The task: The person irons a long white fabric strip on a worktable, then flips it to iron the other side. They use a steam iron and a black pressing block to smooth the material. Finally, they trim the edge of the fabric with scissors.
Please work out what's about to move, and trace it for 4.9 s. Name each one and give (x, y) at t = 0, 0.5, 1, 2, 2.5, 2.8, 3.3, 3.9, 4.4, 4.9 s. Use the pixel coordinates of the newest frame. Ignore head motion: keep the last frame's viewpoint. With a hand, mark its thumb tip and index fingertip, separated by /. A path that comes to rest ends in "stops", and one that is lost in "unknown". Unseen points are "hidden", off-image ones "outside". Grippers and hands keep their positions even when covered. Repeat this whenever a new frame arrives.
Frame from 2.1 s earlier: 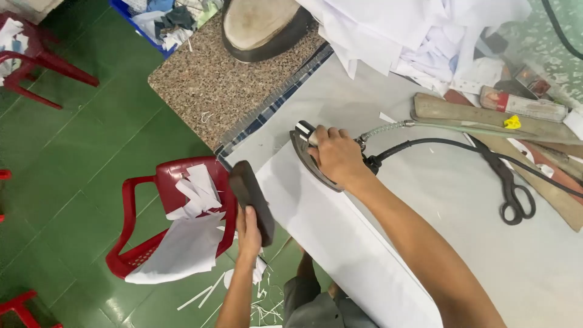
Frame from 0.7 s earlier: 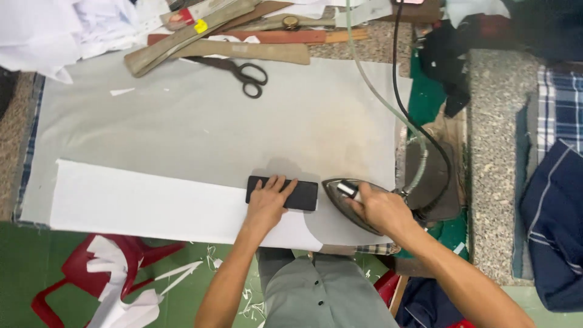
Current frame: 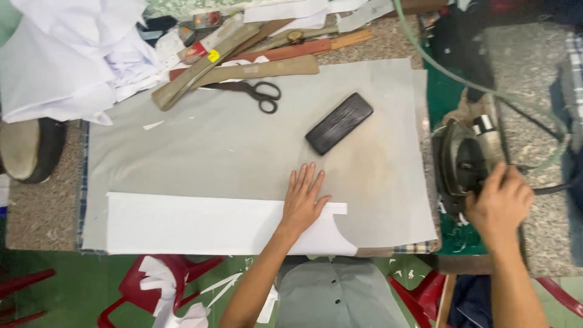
steam iron: (470, 169) (462, 166) (454, 163) stops
long white fabric strip: (228, 225) (248, 227) (238, 229) (232, 228) (233, 229) (232, 227) (228, 230) (234, 229) (230, 231) (230, 231)
left hand: (330, 196)/(323, 172) (204, 229)/(196, 207) (150, 203)/(145, 191) (165, 209)/(160, 189) (151, 202)/(150, 188) (153, 204)/(150, 189) (233, 203)/(240, 179) (159, 188)/(158, 181) (154, 208)/(152, 201) (154, 205)/(153, 202)
right hand: (472, 193)/(502, 163) (271, 226)/(280, 209) (276, 215)/(276, 207) (243, 213)/(251, 197) (268, 207)/(269, 198) (258, 205)/(259, 193) (261, 196)/(265, 182) (273, 206)/(274, 196) (256, 209)/(256, 202) (265, 208)/(266, 202)

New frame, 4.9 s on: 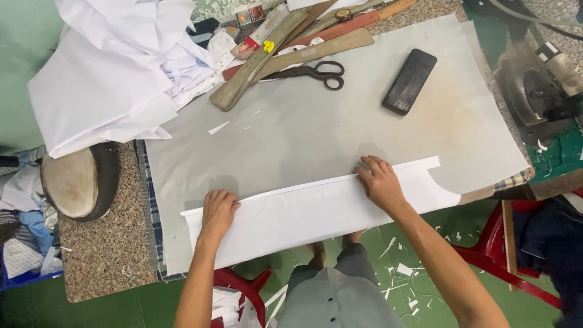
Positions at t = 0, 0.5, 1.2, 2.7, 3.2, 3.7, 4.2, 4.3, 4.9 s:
steam iron: (537, 87) (537, 87) (537, 87) (481, 122) (476, 94) stops
left hand: (238, 204)/(235, 203) (222, 220)/(224, 219) (318, 212)/(313, 201) (412, 195)/(396, 179) (412, 194)/(395, 178) (401, 195)/(382, 181) (401, 193)/(377, 180) (426, 193)/(405, 177) (438, 189)/(415, 173)
right hand: (359, 177)/(358, 171) (365, 190)/(368, 193) (398, 192)/(379, 186) (486, 120)/(479, 102) (460, 163)/(453, 150) (445, 175)/(435, 175) (443, 172)/(435, 174) (443, 173)/(435, 174) (447, 171)/(440, 173)

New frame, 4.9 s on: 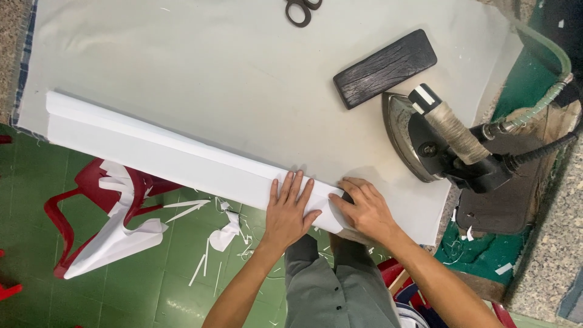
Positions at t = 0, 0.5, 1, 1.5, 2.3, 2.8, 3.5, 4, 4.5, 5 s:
steam iron: (439, 136) (439, 136) (439, 136) (436, 137) (381, 209) (378, 206) (378, 206) (351, 194) (353, 195) (322, 182)
left hand: (322, 210)/(313, 180) (325, 211)/(314, 179) (327, 210)/(315, 177) (323, 207)/(313, 177) (323, 207)/(314, 177) (306, 200)/(296, 172) (288, 196)/(275, 164) (256, 181)/(241, 152) (251, 180)/(236, 152) (247, 178)/(236, 150)
right hand: (337, 200)/(332, 197) (336, 199)/(332, 195) (338, 196)/(333, 194) (422, 123)/(439, 103) (369, 220)/(370, 195) (365, 220)/(365, 195) (355, 219)/(364, 191) (321, 206)/(333, 181) (320, 210)/(331, 179) (284, 197)/(301, 169)

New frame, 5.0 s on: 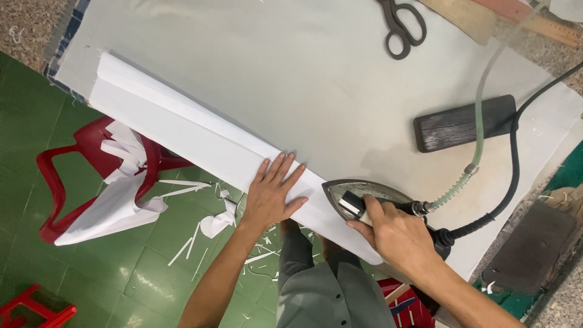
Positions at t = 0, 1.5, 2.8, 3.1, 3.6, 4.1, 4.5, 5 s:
steam iron: (376, 213) (369, 211) (369, 209) (368, 209) (347, 195) (348, 195) (324, 174) (326, 179)
left hand: (308, 194)/(304, 164) (284, 186)/(283, 160) (270, 169)/(262, 139) (296, 192)/(294, 161) (275, 175)/(271, 143) (270, 168)/(267, 137) (257, 157)/(252, 126) (247, 152)/(244, 126)
right hand: (350, 226)/(369, 200) (342, 220)/(362, 196) (341, 219)/(360, 191) (340, 220)/(359, 191) (316, 201)/(335, 174) (316, 202)/(335, 175) (291, 182)/(307, 156) (442, 151)/(463, 124)

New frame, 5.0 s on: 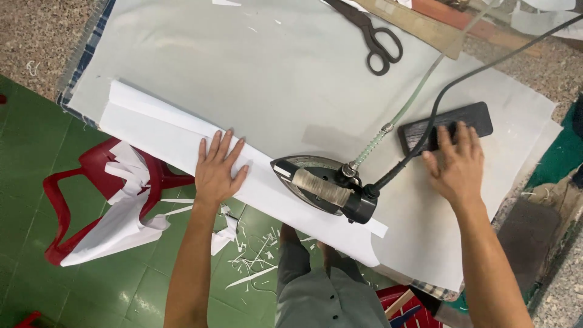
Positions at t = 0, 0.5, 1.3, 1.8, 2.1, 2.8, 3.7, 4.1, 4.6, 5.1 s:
steam iron: (321, 186) (321, 186) (312, 182) (314, 180) (315, 183) (295, 169) (295, 172) (289, 167) (264, 151) (265, 152)
black pressing block: (445, 129) (432, 218) (406, 236) stops
left hand: (246, 164)/(243, 140) (245, 165)/(242, 140) (241, 163)/(238, 137) (240, 169)/(236, 147) (250, 179)/(245, 153) (222, 155)/(217, 131) (232, 167)/(226, 141) (228, 162)/(225, 139) (185, 130)/(178, 107) (188, 138)/(180, 114)
right hand: (425, 154)/(442, 128) (408, 228)/(424, 198) (316, 207)/(319, 194) (290, 189)/(304, 163) (292, 192)/(304, 164) (269, 176)/(284, 152) (268, 179)/(284, 152) (263, 173)/(278, 148) (235, 153)/(250, 129) (234, 158)/(250, 131)

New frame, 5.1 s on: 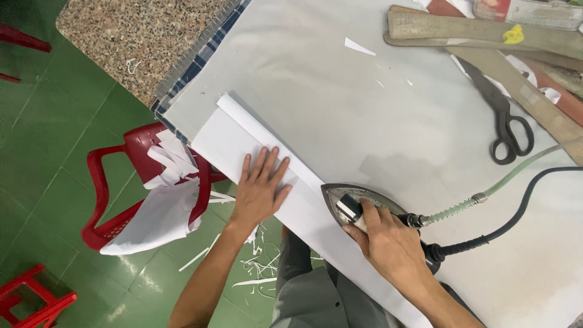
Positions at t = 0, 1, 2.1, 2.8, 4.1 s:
steam iron: (371, 221) (357, 205) (347, 196) (347, 196) (380, 226)
black pressing block: (455, 301) hidden (411, 275) (405, 265) (415, 298)
left hand: (291, 184)/(288, 158) (303, 197)/(303, 172) (276, 159)/(274, 134) (279, 181)/(277, 153) (298, 195)/(300, 169)
right hand: (346, 227)/(366, 201) (335, 207)/(354, 190) (413, 304)/(427, 283) (352, 233)/(363, 212) (361, 232)/(372, 203)

